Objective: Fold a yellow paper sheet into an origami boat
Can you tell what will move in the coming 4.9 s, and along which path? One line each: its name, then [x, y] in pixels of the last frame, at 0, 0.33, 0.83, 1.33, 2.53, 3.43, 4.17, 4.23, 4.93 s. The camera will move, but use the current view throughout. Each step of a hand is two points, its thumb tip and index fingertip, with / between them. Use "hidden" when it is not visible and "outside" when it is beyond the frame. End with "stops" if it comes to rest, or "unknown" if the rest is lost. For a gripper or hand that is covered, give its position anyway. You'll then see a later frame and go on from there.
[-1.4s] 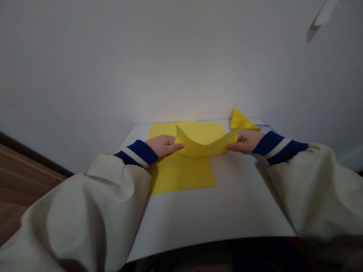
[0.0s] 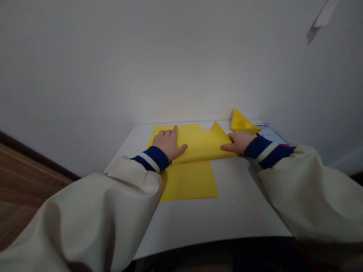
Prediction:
yellow paper sheet: [202, 146] [202, 146] [203, 146] [203, 146] [204, 149] [213, 156] [213, 153] [213, 153] [213, 156]
left hand: [187, 145]/[175, 128] [188, 144]/[178, 129] [190, 143]/[180, 126] [191, 141]/[178, 132] [182, 133]/[181, 129] [197, 133]/[195, 135] [194, 129]/[197, 131] [194, 128]/[196, 136] [198, 131]/[201, 134]
right hand: [219, 147]/[228, 146] [219, 144]/[227, 143] [219, 144]/[226, 142] [218, 144]/[225, 142] [220, 145]/[223, 131] [209, 134]/[211, 136] [211, 133]/[203, 125] [211, 132]/[203, 126] [210, 134]/[200, 127]

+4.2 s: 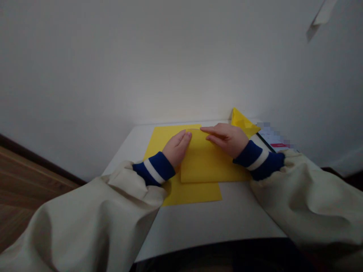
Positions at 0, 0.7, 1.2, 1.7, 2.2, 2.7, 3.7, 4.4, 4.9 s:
yellow paper sheet: [210, 157] [210, 160] [203, 153] [203, 152] [205, 156] stops
left hand: [191, 132]/[193, 140] [195, 135]/[198, 137] [180, 131]/[185, 129] [178, 134]/[181, 130] [182, 139]/[188, 137] [184, 141]/[189, 139] [192, 150]/[193, 146] [194, 172]/[195, 144] [204, 164]/[195, 146]
right hand: [208, 136]/[200, 129] [207, 138]/[197, 131] [219, 133]/[213, 127] [223, 131]/[221, 128] [223, 137]/[219, 137] [222, 137]/[219, 138] [212, 156]/[205, 147] [211, 165]/[207, 145] [213, 170]/[207, 145]

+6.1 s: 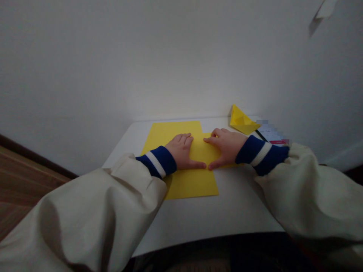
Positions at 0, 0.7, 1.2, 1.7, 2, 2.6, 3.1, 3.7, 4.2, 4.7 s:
left hand: [205, 167]/[192, 139] [205, 163]/[201, 140] [198, 155]/[203, 145] [202, 165]/[209, 162] [198, 169]/[204, 166] [200, 164]/[209, 155] [197, 173]/[208, 161] [199, 175]/[210, 157] [201, 174]/[212, 156] [184, 176]/[194, 145]
right hand: [209, 169]/[204, 140] [209, 158]/[206, 142] [209, 157]/[206, 147] [211, 153]/[211, 146] [215, 166]/[208, 147] [218, 170]/[208, 147] [226, 169]/[211, 142] [219, 168]/[209, 140] [212, 172]/[203, 140] [219, 170]/[205, 143]

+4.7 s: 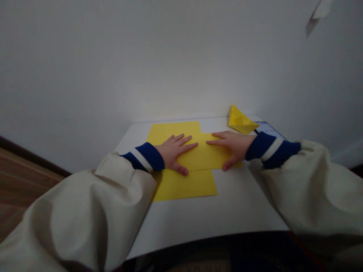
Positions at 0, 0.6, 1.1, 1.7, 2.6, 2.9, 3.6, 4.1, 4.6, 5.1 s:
yellow paper sheet: [202, 152] [191, 145] [190, 146] [195, 142] [191, 134] [188, 131] [187, 132] [193, 133] [196, 133] [196, 131]
left hand: [187, 175]/[196, 144] [203, 156]/[201, 137] [188, 169]/[194, 141] [202, 160]/[204, 147] [195, 140]/[191, 142] [190, 138]/[184, 142] [185, 141]/[184, 140] [193, 142]/[190, 143] [188, 143]/[187, 143] [192, 145]/[190, 144]
right hand: [223, 169]/[208, 142] [201, 157]/[198, 142] [213, 160]/[205, 143] [211, 149]/[210, 149] [211, 138]/[211, 139] [217, 136]/[217, 137] [215, 134]/[212, 126] [205, 141]/[204, 143] [210, 142]/[207, 142] [204, 141]/[202, 141]

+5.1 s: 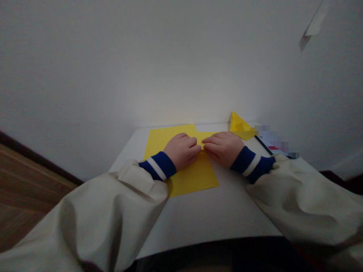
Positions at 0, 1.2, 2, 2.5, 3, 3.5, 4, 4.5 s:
yellow paper sheet: [200, 141] [203, 141] [200, 140] [196, 139] [193, 138] [191, 137] [197, 137] [200, 142]
left hand: [196, 153]/[195, 152] [188, 150]/[188, 149] [195, 149]/[193, 150] [195, 148]/[191, 148] [187, 146]/[186, 146] [182, 146]/[182, 145] [183, 143]/[182, 143] [191, 145]/[187, 141]
right hand: [207, 150]/[206, 150] [215, 150]/[214, 150] [214, 149]/[211, 147] [215, 148]/[214, 147] [217, 145]/[217, 145] [220, 144]/[222, 143] [217, 149]/[215, 147] [215, 157]/[207, 147]

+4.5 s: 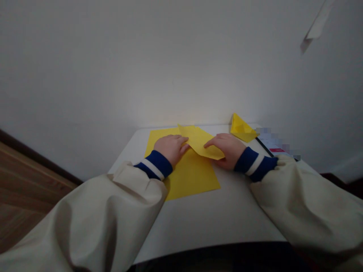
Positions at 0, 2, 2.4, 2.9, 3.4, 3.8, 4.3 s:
yellow paper sheet: [200, 142] [207, 154] [208, 154] [208, 154] [202, 152] [203, 153] [209, 158]
left hand: [190, 145]/[187, 142] [190, 142]/[193, 137] [191, 142]/[189, 140] [191, 143]/[192, 138] [182, 135]/[186, 134] [182, 138]/[187, 136] [186, 146]/[186, 147]
right hand: [215, 158]/[206, 148] [214, 145]/[217, 144] [215, 144]/[217, 142] [215, 143]/[215, 139] [215, 144]/[212, 139] [216, 143]/[212, 138] [216, 145]/[214, 143]

